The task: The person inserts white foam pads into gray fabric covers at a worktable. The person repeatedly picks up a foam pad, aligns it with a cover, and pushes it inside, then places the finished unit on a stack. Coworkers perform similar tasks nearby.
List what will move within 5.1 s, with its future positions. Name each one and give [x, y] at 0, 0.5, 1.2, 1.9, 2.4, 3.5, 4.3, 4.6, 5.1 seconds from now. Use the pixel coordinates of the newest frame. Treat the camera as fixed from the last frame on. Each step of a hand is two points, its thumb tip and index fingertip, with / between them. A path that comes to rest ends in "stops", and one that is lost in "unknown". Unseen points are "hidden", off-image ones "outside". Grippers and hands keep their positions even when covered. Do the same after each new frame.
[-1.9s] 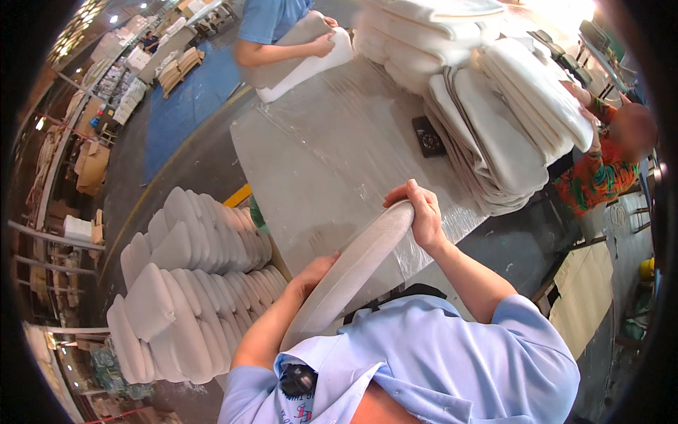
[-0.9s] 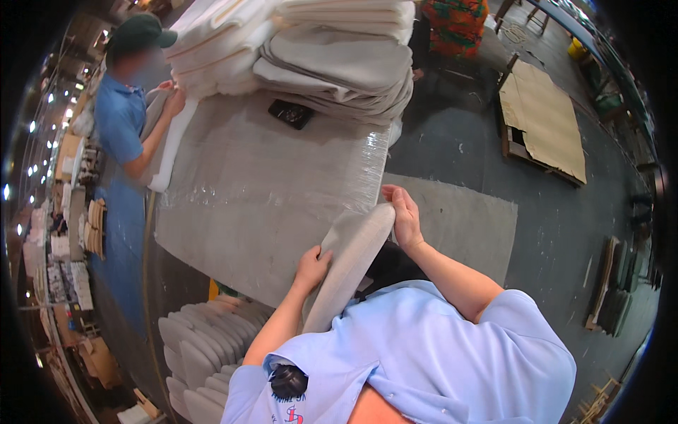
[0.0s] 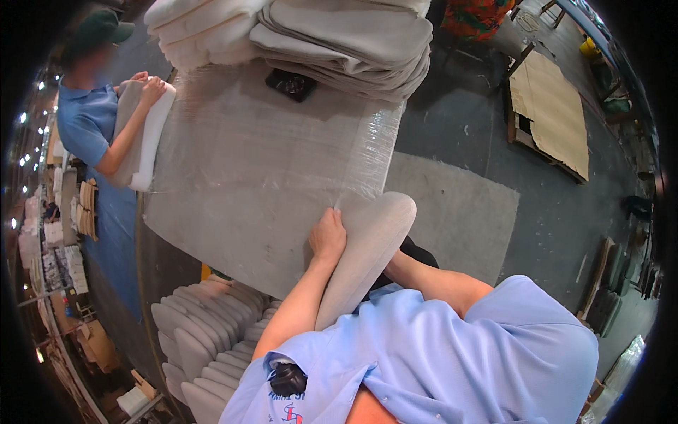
gray fabric-covered cushion: [362, 254] [348, 256] [344, 259] [368, 259] [363, 259] [366, 269] [337, 265] [331, 283] [304, 288]
left hand: [338, 210]/[335, 220] [333, 210]/[327, 219] [339, 208]/[335, 218] [348, 205]/[340, 215] [332, 233]/[321, 241] [310, 274]/[310, 284] [322, 314]/[301, 303] [334, 316]/[301, 308] [233, 321]/[253, 309]
right hand: [378, 225]/[367, 221] [376, 230]/[371, 229] [377, 224]/[360, 229] [366, 226]/[354, 229] [361, 228]/[350, 232] [362, 208]/[371, 200] [343, 300]/[318, 286] [376, 259]/[352, 234] [371, 246]/[356, 220]

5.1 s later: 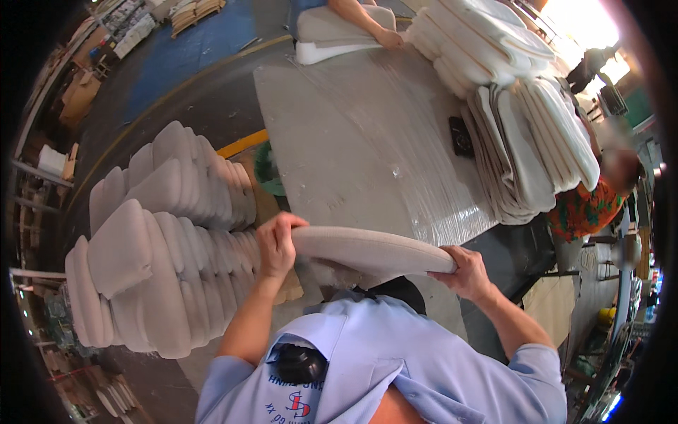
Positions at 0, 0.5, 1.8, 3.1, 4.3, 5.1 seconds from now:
gray fabric-covered cushion: [369, 254] [362, 238] [355, 236] [352, 239] [356, 195] [309, 115]
left hand: [289, 215]/[304, 225] [264, 191]/[260, 182] [317, 224]/[303, 214] [315, 240]/[314, 229] [372, 240]/[357, 227] [295, 270]/[301, 245]
right hand: [430, 275]/[438, 252] [415, 273]/[420, 245] [337, 199]/[324, 203] [364, 192]/[339, 194] [369, 215]/[354, 172] [431, 134]/[384, 111]

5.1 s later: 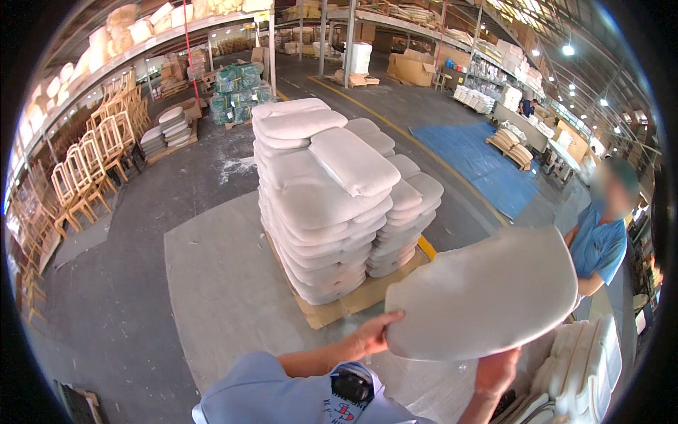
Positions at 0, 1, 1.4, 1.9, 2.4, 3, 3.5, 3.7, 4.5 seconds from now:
gray fabric-covered cushion: [484, 295] [316, 151] [308, 176] [310, 178] [320, 181] stops
left hand: [402, 311]/[412, 313] [263, 121]/[271, 124] [271, 164]/[271, 170] [282, 152]/[283, 160] [265, 190]/[273, 190] [373, 254]/[381, 254] [432, 315]/[435, 312] [445, 325]/[446, 320] [443, 321]/[442, 315]
right hand: [522, 349]/[521, 324] [378, 216]/[376, 216] [342, 220]/[342, 229] [338, 218]/[341, 230] [341, 248]/[335, 254] [371, 324]/[367, 328] outside unknown

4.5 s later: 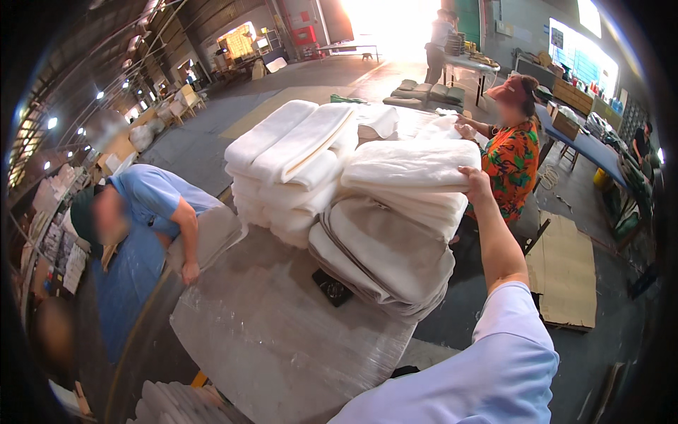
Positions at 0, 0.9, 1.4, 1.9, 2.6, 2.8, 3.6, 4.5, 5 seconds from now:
white foam pad: [411, 162] [296, 400] [275, 392] [275, 389] [273, 388] [274, 389] [295, 393] [291, 392] [289, 392]
left hand: [260, 403]/[255, 400] outside outside [289, 422]/[278, 410] [298, 423]/[282, 410] [298, 423]/[282, 410] outside [296, 393]/[275, 381] [281, 385]/[259, 372]
right hand: [458, 165]/[459, 163] [326, 359]/[320, 350] [300, 340]/[302, 331] [308, 413]/[290, 401] [299, 416]/[280, 398] [305, 417]/[288, 398] [311, 369]/[316, 371] [284, 384]/[275, 361] [267, 373]/[257, 352]

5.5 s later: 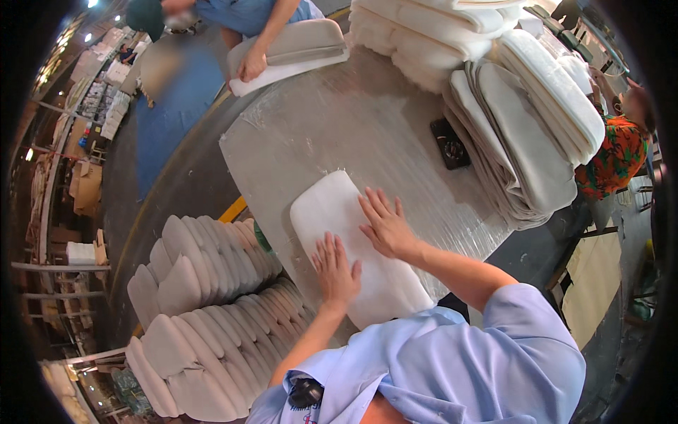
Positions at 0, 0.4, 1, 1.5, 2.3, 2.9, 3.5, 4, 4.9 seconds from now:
left hand: [361, 261]/[339, 234] [384, 294]/[365, 266] [332, 189]/[326, 169] [342, 187]/[333, 168] [346, 186]/[336, 165] [344, 186]/[335, 164] [352, 210]/[345, 186] [361, 217]/[351, 192] [377, 242]/[367, 216]
right hand: [360, 231]/[360, 200] [380, 273]/[378, 242] [353, 176]/[359, 177] [343, 178]/[352, 183] [362, 162]/[364, 171] [362, 187]/[367, 187] [368, 202]/[374, 201] [369, 218]/[370, 209] [419, 269]/[413, 262]

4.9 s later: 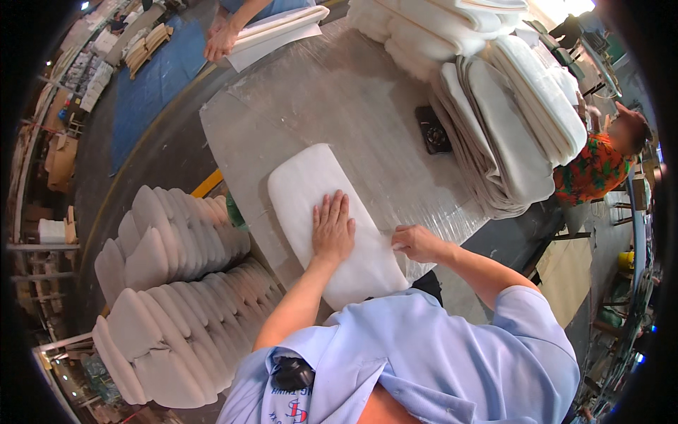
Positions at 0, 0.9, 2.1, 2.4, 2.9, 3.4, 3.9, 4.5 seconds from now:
small scrap of white batting: hidden hidden [407, 284] [399, 288] [459, 278] [419, 241] [373, 199] [346, 169]
left hand: [352, 219]/[343, 193] [365, 242]/[356, 214] [381, 272]/[373, 247] [388, 282]/[381, 254] [402, 289]/[406, 263] [352, 224]/[339, 200] [356, 228]/[343, 205] [321, 148]/[318, 147]
right hand: [393, 248]/[388, 241] [387, 258]/[383, 249] [414, 287]/[414, 275] [404, 288]/[400, 281] [443, 262]/[451, 261] [360, 204]/[359, 200] [361, 176]/[361, 173] [322, 148]/[326, 153]

